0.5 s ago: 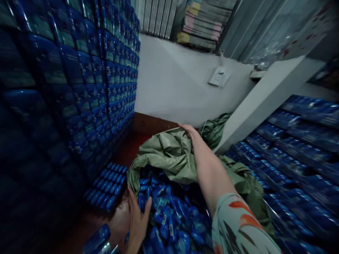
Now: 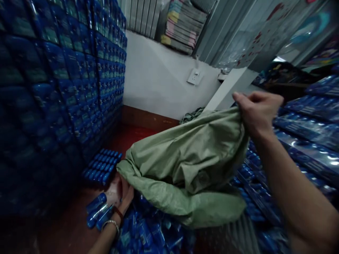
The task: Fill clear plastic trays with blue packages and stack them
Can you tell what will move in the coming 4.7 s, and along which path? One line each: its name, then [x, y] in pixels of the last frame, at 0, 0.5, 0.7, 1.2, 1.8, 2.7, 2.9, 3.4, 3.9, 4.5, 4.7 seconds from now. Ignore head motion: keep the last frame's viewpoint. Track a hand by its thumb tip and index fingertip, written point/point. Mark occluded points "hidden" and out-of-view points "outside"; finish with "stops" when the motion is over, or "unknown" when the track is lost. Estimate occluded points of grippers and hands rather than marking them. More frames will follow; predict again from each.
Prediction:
green woven sack: [188, 166] [187, 156] [181, 160] [178, 149] stops
pile of loose blue packages: [154, 205] [154, 232] [157, 229] [154, 229] [159, 212] [155, 209] stops
right hand: [232, 93]/[236, 106] [220, 103]/[221, 115] [208, 141]/[212, 148] outside [155, 248]/[168, 218] outside outside outside outside outside outside

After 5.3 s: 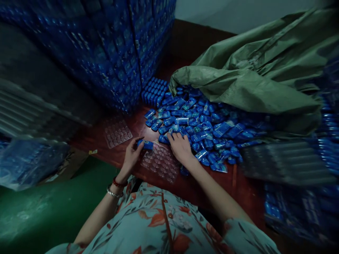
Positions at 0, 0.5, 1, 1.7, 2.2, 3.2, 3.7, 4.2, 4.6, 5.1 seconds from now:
small blue package: hidden hidden [162, 142] [162, 142] [163, 141] [162, 146] [156, 144] [156, 144] [156, 145] [162, 149]
small blue package: hidden [182, 148] [182, 148] [170, 154] stops
left hand: [144, 142]/[143, 138] [143, 147]/[142, 140] [144, 150]/[143, 143] [159, 167]/[159, 156] [165, 143]/[165, 134] [166, 136]/[164, 137] [156, 172]/[160, 162] [158, 172]/[160, 161] [156, 171]/[159, 162] [140, 143]/[137, 142]
right hand: [173, 141]/[168, 132] [187, 151]/[189, 144] [185, 150]/[186, 145] [178, 160]/[169, 154] [175, 157]/[167, 151] [167, 146]/[161, 142] [162, 149]/[158, 146] [159, 151]/[157, 148] [158, 148]/[157, 147] [157, 145]/[154, 139]

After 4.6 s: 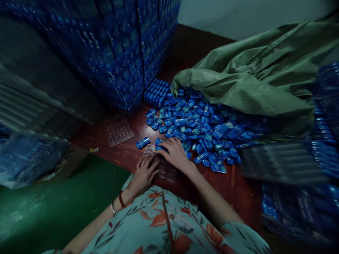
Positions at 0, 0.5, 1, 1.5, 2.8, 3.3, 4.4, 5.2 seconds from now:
clear plastic tray: [160, 164] [161, 163] [161, 163] [162, 164] [162, 156] [162, 156] [165, 156] [162, 155]
small blue package: [158, 143] [169, 146] stops
small blue package: [143, 143] [142, 141] [153, 160] [159, 155] [167, 146] stops
small blue package: hidden [186, 168] [183, 160] [168, 160] [171, 149] stops
small blue package: hidden hidden hidden hidden hidden [144, 148] [160, 152] [161, 150]
small blue package: hidden hidden hidden hidden [193, 175] [164, 175] [169, 154] [169, 153]
left hand: [156, 170]/[160, 161] [142, 142]/[138, 141] [146, 165]/[151, 158] [152, 161]/[161, 155] [194, 159]/[202, 156] [145, 151]/[144, 145] [158, 160]/[165, 156] [190, 160]/[191, 157]
right hand: [160, 147]/[159, 146] [158, 144]/[155, 139] [187, 160]/[188, 155] [171, 161]/[165, 158] [193, 175]/[196, 176] [167, 177]/[166, 171] [167, 158]/[163, 156] [202, 167]/[205, 166]

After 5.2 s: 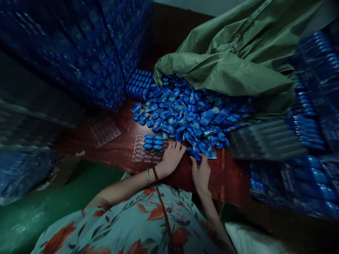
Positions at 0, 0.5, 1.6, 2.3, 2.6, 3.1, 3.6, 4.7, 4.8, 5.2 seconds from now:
small blue package: [179, 147] [172, 165] [146, 150] stops
small blue package: [194, 155] [186, 158] [156, 152] stops
small blue package: hidden hidden hidden [155, 123] [124, 152] [146, 158] [147, 154] stops
small blue package: hidden hidden hidden [180, 149] [188, 151] [155, 158] stops
small blue package: hidden hidden hidden hidden hidden hidden hidden [170, 121] [171, 121] [160, 125]
left hand: [179, 151]/[181, 148] [162, 165]/[170, 161] [142, 150]/[150, 143] [153, 126]/[157, 120] [122, 154]/[121, 149] [141, 161]/[148, 158] [146, 144]/[150, 141] [163, 134]/[168, 126] [164, 134]/[167, 127] [156, 124]/[159, 123]
right hand: [191, 156]/[195, 154] [187, 162]/[188, 157] [174, 148]/[172, 143] [180, 155]/[180, 145] [184, 153]/[185, 146] [159, 162]/[152, 158] [173, 156]/[167, 149] [179, 140]/[176, 130] [180, 142]/[175, 134] [184, 137]/[179, 136]

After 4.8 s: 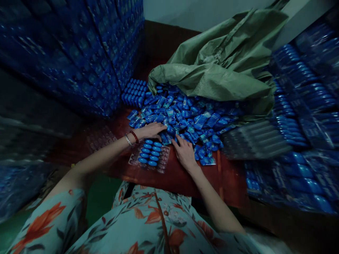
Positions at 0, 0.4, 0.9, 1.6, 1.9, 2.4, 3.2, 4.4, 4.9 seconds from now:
small blue package: [167, 127] [157, 132] [134, 166] [141, 167] stops
small blue package: hidden [180, 149] [155, 170] [152, 167] stops
small blue package: hidden hidden hidden hidden hidden [148, 128] [147, 126] [135, 142] [137, 142]
small blue package: hidden hidden hidden hidden hidden [163, 135] [175, 141] [163, 147] [164, 147]
left hand: [161, 140]/[164, 133] [152, 131]/[155, 129] [131, 169]/[137, 164] [140, 173]/[147, 166] [147, 133]/[142, 137] [149, 137]/[148, 132] [148, 128]/[150, 126] [128, 145]/[137, 141] [134, 145]/[141, 143]
right hand: [177, 146]/[172, 139] [180, 141]/[176, 141] [162, 176]/[159, 170] [153, 172]/[149, 167] [169, 139]/[171, 140] [166, 138]/[166, 134] [174, 143]/[178, 135] [173, 151]/[162, 144] [169, 151]/[159, 146]

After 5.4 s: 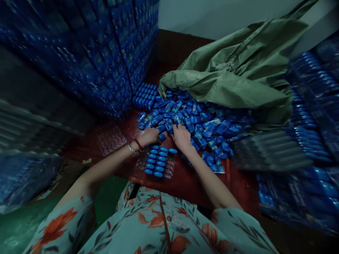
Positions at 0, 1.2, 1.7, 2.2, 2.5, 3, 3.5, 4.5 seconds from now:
small blue package: [160, 137] [143, 148] [145, 143] stops
small blue package: [171, 130] [172, 155] [174, 150] stops
small blue package: hidden hidden hidden [185, 156] [182, 160] [143, 163] [140, 149] [145, 148]
small blue package: hidden hidden hidden [189, 147] [185, 149] [180, 156] [175, 156] [172, 154]
left hand: [161, 142]/[157, 138] [140, 153]/[148, 151] [143, 150]/[152, 145] [191, 171]/[196, 165] [188, 172]/[192, 170] [139, 168]/[147, 155] [138, 152]/[141, 142] [149, 131]/[153, 125]
right hand: [173, 133]/[173, 127] [174, 157]/[168, 154] [176, 154]/[170, 149] [195, 149]/[189, 145] [188, 154]/[184, 146] [180, 161]/[180, 152] [182, 158]/[173, 153] [163, 131]/[158, 130]

